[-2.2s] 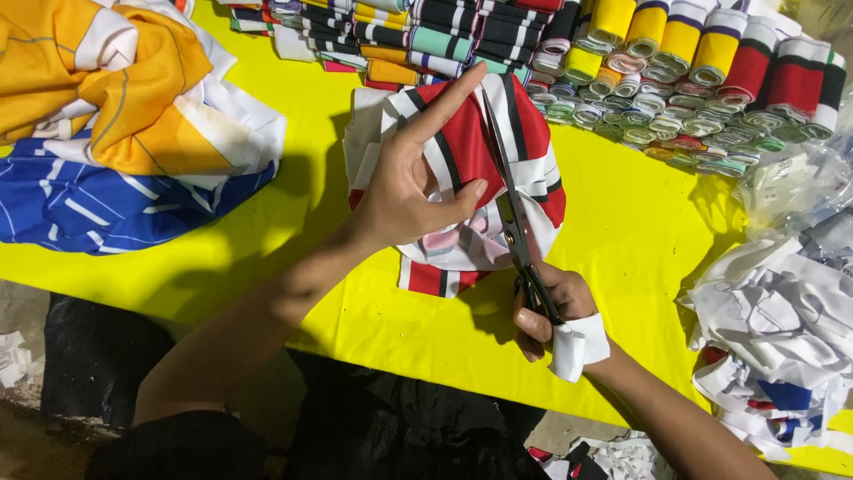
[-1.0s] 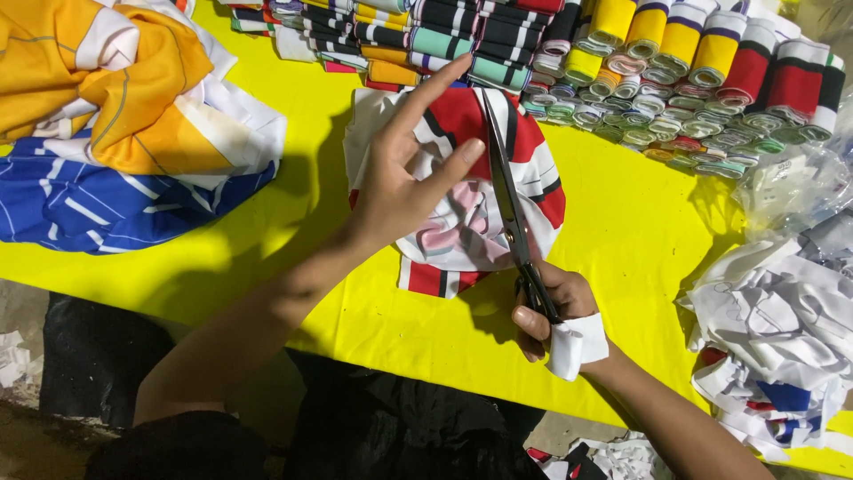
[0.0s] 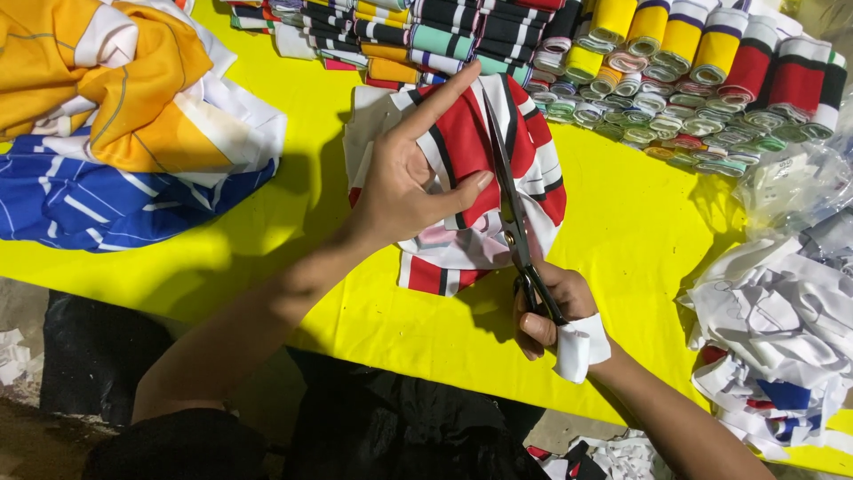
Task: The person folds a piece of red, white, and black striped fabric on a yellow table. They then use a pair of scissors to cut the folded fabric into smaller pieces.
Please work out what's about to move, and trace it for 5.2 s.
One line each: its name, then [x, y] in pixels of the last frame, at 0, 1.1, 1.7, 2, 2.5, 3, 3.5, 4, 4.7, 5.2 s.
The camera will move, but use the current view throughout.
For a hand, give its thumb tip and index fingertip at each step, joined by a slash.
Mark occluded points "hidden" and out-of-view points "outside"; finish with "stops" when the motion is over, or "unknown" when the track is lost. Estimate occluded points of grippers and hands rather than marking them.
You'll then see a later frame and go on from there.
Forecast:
black-handled scissors: [516, 227] [515, 228] [516, 228] [517, 226] [513, 231] [513, 228] [513, 228] [514, 201] stops
left hand: [490, 179]/[472, 70] [489, 181]/[473, 73] [492, 187]/[475, 75] [481, 161]/[471, 70] [482, 163]/[471, 72] [484, 167]/[472, 71] [483, 168]/[474, 73] [493, 146]/[475, 34] [479, 130]/[461, 49] [483, 151]/[467, 50]
right hand: [525, 322]/[524, 315] [518, 317]/[524, 315] [514, 313]/[509, 295] [517, 310]/[515, 302] [522, 326]/[525, 316] [521, 323]/[522, 313] [512, 315]/[522, 315] [514, 288]/[516, 285] [527, 292]/[526, 288] [523, 295]/[520, 291]

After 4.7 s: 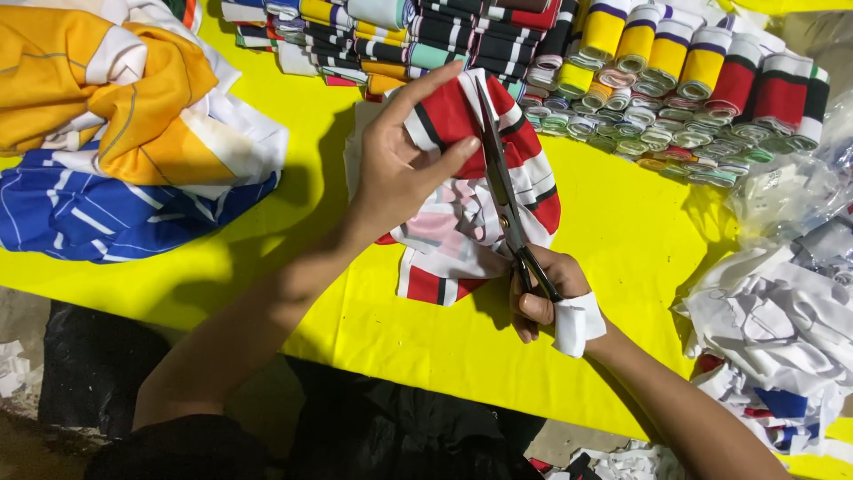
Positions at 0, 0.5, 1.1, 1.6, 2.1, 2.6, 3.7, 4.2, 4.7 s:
left hand: [473, 145]/[455, 70] [477, 165]/[460, 70] [480, 172]/[458, 71] [479, 173]/[455, 74] [478, 177]/[455, 72] [468, 164]/[450, 74] [472, 165]/[452, 78] stops

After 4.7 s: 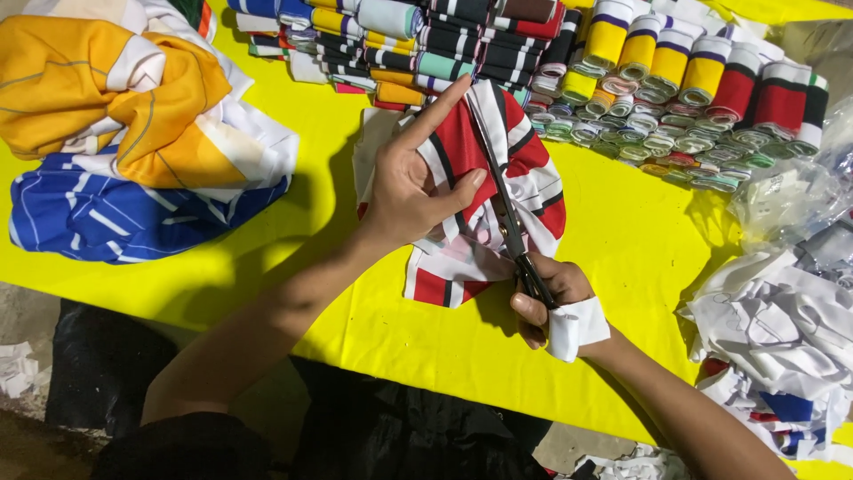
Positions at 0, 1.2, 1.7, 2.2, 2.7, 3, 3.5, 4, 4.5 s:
left hand: [483, 174]/[462, 85] [478, 179]/[464, 81] [478, 179]/[462, 78] [476, 180]/[463, 80] [477, 168]/[464, 73] [461, 139]/[450, 86] [475, 165]/[461, 77] [478, 173]/[459, 78] [482, 173]/[462, 80]

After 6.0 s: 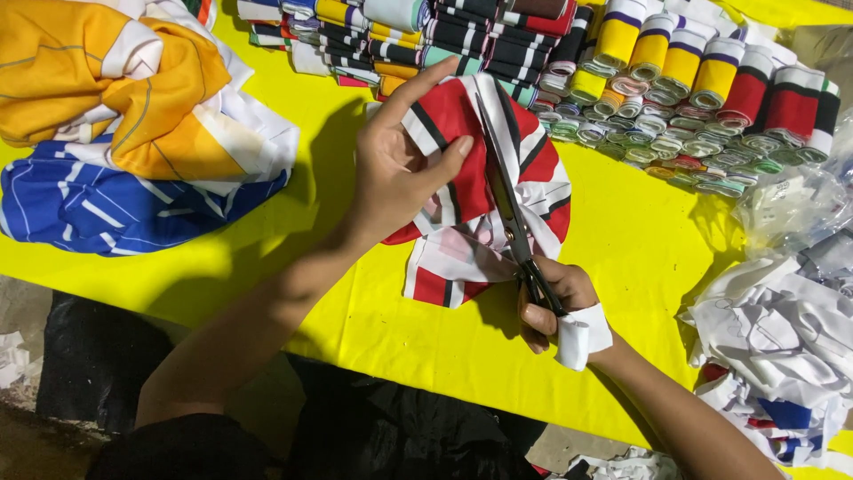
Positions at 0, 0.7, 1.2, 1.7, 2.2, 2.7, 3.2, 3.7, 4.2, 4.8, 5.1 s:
left hand: [468, 141]/[447, 65] [478, 170]/[473, 80] [475, 172]/[475, 80] [477, 174]/[472, 80] [472, 171]/[470, 79] [474, 148]/[458, 72] [482, 164]/[469, 79] [484, 169]/[471, 80] [482, 172]/[469, 82] [479, 163]/[469, 79] [466, 136]/[447, 68]
right hand: [525, 309]/[526, 307] [529, 316]/[522, 308] [527, 317]/[528, 310] [521, 310]/[524, 307] [518, 304]/[526, 310] [529, 311]/[528, 309] [525, 313]/[525, 309] [523, 313]/[525, 307] [525, 312]/[502, 286] [518, 303]/[509, 295] [523, 310]/[527, 309]

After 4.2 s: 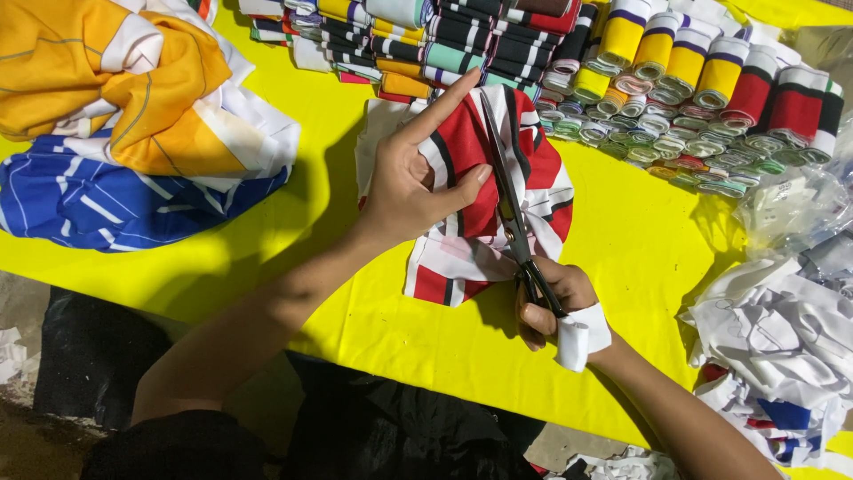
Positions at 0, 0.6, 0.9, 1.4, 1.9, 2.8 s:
left hand: [485, 170]/[473, 78] [481, 161]/[472, 76] [469, 134]/[451, 65] [485, 160]/[471, 78] stops
right hand: [526, 311]/[503, 285] [519, 302]/[510, 293] [524, 309]/[528, 308] stops

